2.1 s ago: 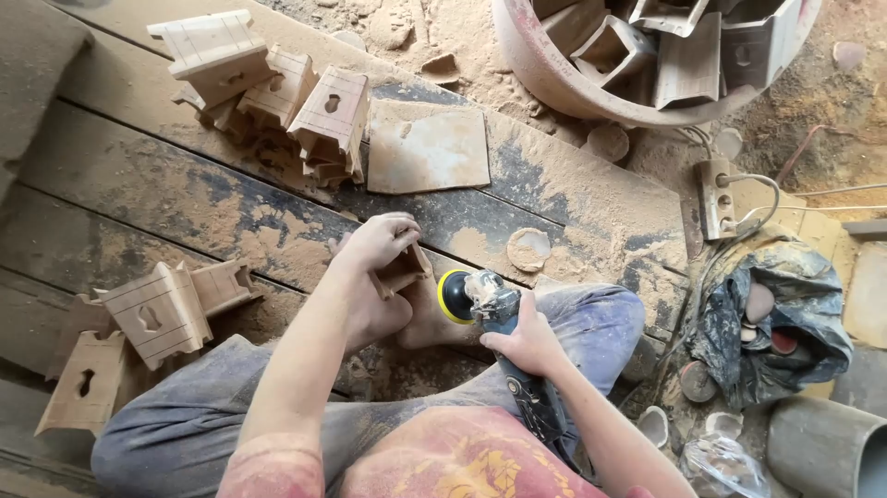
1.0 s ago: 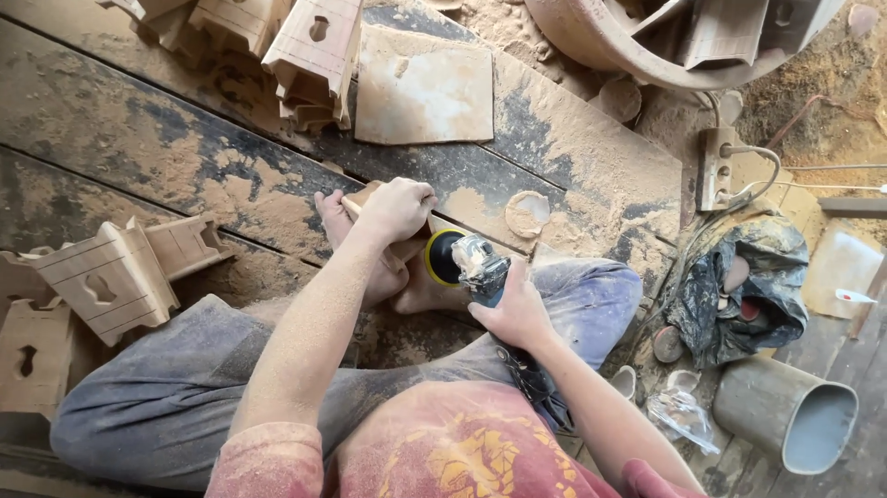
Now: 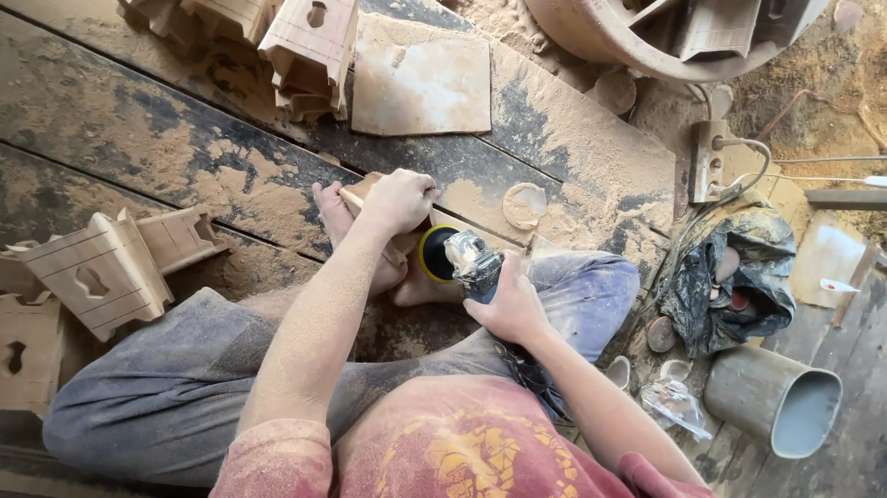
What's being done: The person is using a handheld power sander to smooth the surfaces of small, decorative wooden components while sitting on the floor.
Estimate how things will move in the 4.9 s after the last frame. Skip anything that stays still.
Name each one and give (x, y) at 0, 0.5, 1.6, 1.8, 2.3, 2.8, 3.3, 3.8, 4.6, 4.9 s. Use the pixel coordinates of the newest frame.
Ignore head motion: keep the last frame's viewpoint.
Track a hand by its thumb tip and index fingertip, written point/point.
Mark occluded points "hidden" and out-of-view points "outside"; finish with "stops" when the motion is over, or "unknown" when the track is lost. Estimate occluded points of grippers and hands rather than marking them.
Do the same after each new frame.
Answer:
power sander with yellow disc: (486, 284) (502, 281) (494, 283) (502, 282) (521, 293) (479, 308) (484, 294) stops
right hand: (467, 304)/(501, 266) (480, 297)/(517, 257) (474, 296)/(508, 263) (482, 297)/(517, 263) (502, 311)/(538, 283) (464, 332)/(489, 285) (469, 315)/(498, 274) (460, 322)/(488, 277) stops

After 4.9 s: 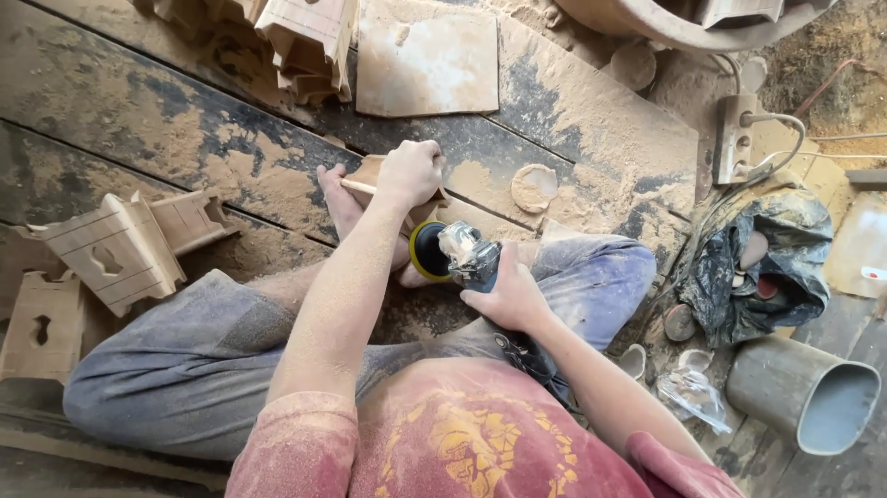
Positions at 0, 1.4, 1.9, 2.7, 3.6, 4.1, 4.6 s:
power sander with yellow disc: (482, 274) (482, 274) (532, 274) (519, 276) (515, 270) (508, 265) (497, 259)
hollow wooden piece with keyhole cutout: (392, 190) (393, 191) (405, 177) (388, 199) (396, 210) stops
left hand: (442, 159)/(441, 163) (441, 160)/(440, 163) (383, 156)/(389, 126) (366, 210)/(356, 163) (414, 191)/(419, 169) (427, 172)/(431, 175) (431, 173)/(433, 178)
right hand: (465, 297)/(496, 259) (464, 298)/(497, 260) (510, 291)/(552, 266) (497, 295)/(537, 263) (493, 289)/(531, 256) (486, 283)/(523, 250) (474, 278)/(510, 244)

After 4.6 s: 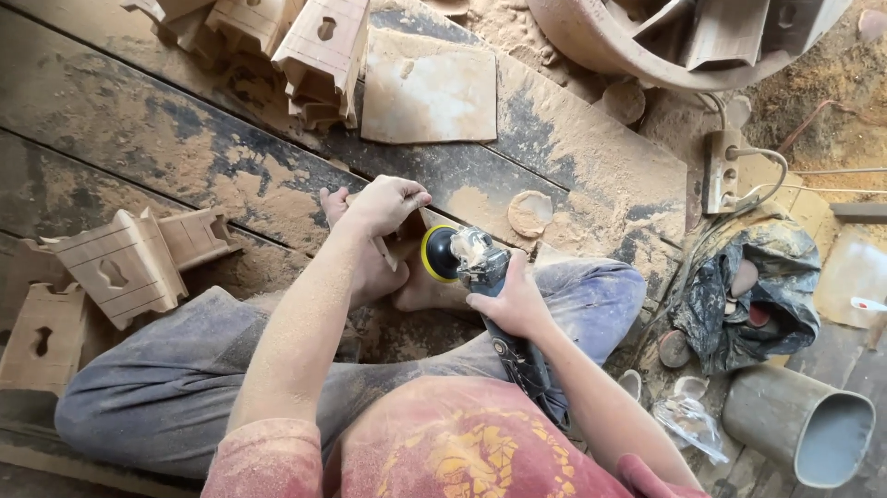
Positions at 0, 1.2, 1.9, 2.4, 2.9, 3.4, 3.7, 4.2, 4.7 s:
power sander with yellow disc: (491, 281) (485, 282) (488, 281) (491, 279) (524, 294) (479, 304) (477, 298) (485, 295) (471, 293)
hollow wooden piece with keyhole cutout: (392, 231) (388, 232) (392, 228) (395, 229) (408, 227) (398, 220) (396, 219) (396, 218) (391, 212)
left hand: (428, 197)/(431, 202) (431, 194)/(432, 200) (431, 196)/(434, 201) (429, 196)/(432, 200) (433, 182)/(431, 189) stops
right hand: (468, 298)/(504, 267) (468, 298)/(503, 263) (468, 298)/(506, 264) (472, 298)/(509, 268) (504, 307)/(542, 282) (462, 328)/(489, 282) (458, 324)/(487, 285) (468, 316)/(497, 280) (451, 322)/(486, 285)

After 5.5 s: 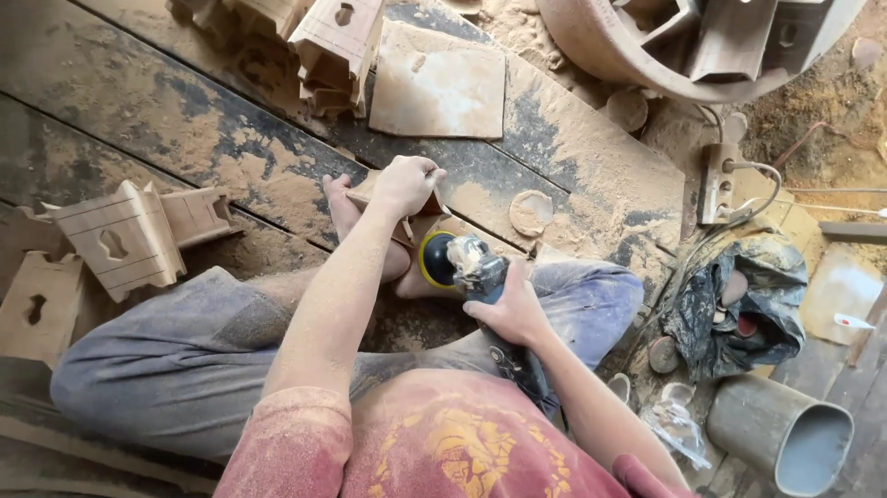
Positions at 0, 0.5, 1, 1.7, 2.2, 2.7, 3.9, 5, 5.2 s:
power sander with yellow disc: (486, 285) (476, 286) (477, 283) (515, 286) (524, 287) (510, 284) (486, 276) stops
hollow wooden piece with keyhole cutout: (401, 205) (397, 202) (398, 201) (402, 205) (400, 208) (398, 222) (392, 211) stops
left hand: (441, 171)/(442, 178) (441, 173)/(442, 180) (442, 172)/(443, 178) (413, 178)/(420, 163) (384, 227)/(371, 173) (419, 200)/(419, 183) (436, 194)/(430, 204) stops
right hand: (464, 304)/(502, 274) (458, 308)/(491, 276) (458, 305)/(492, 272) (495, 298)/(535, 269) (503, 298)/(540, 276) (490, 300)/(527, 265) (468, 292)/(504, 265) stops

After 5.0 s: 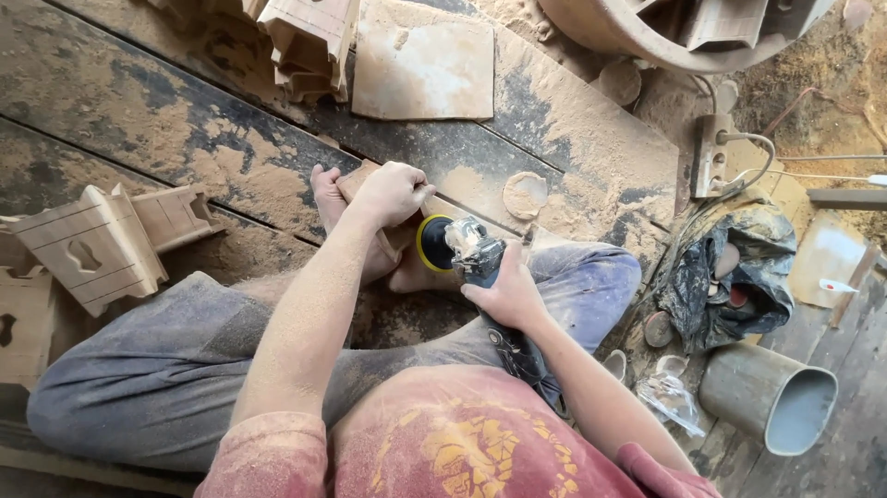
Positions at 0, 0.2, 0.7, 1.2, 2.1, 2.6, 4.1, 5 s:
power sander with yellow disc: (482, 270) (484, 270) (483, 270) (479, 272) (526, 276) (477, 286) stops
hollow wooden piece with keyhole cutout: (381, 205) (381, 208) (381, 204) (378, 205) (400, 210) (395, 197) stops
left hand: (427, 187)/(423, 196) (429, 187)/(423, 195) (426, 187)/(418, 195) (428, 189)/(419, 195) (432, 168)/(426, 179) (435, 165)/(427, 177) (436, 169)/(432, 180) (436, 173)/(430, 184)
right hand: (467, 287)/(502, 249) (468, 287)/(502, 251) (466, 291)/(499, 255) (460, 291)/(498, 259) (508, 293)/(545, 258) (462, 313)/(490, 273) (460, 307)/(491, 276) (456, 307)/(491, 274)

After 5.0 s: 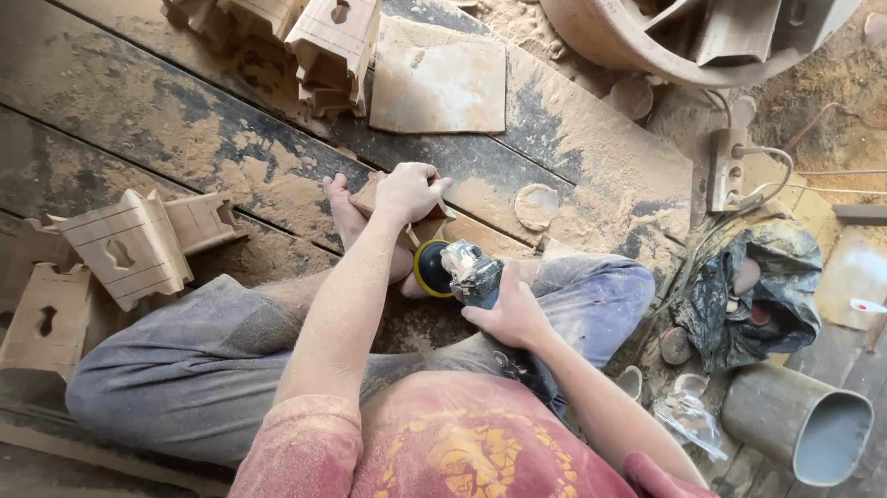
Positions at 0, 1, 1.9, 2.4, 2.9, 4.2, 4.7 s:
power sander with yellow disc: (484, 289) (536, 283) (546, 286) (537, 279) (530, 269) (484, 304) (535, 260)
hollow wooden piece with keyhole cutout: (403, 209) (403, 245) (188, 228) (220, 203) (185, 232) (174, 249) (174, 249)
hollow wooden piece with keyhole cutout: (335, 29) (335, 29) (335, 29) (335, 29) (335, 29) (386, 130) (381, 209)
left hand: (447, 182)/(442, 193) (405, 265)/(357, 202) (188, 227)/(95, 177) (244, 187)/(189, 123) (233, 211)/(165, 173) (355, 131)/(346, 90) (352, 216)/(356, 170)
right hand: (463, 310)/(499, 280) (516, 300)/(555, 266) (529, 299)/(563, 278) (521, 297)/(556, 267) (513, 290)/(546, 258) (320, 257)/(268, 234) (523, 287)/(554, 258)

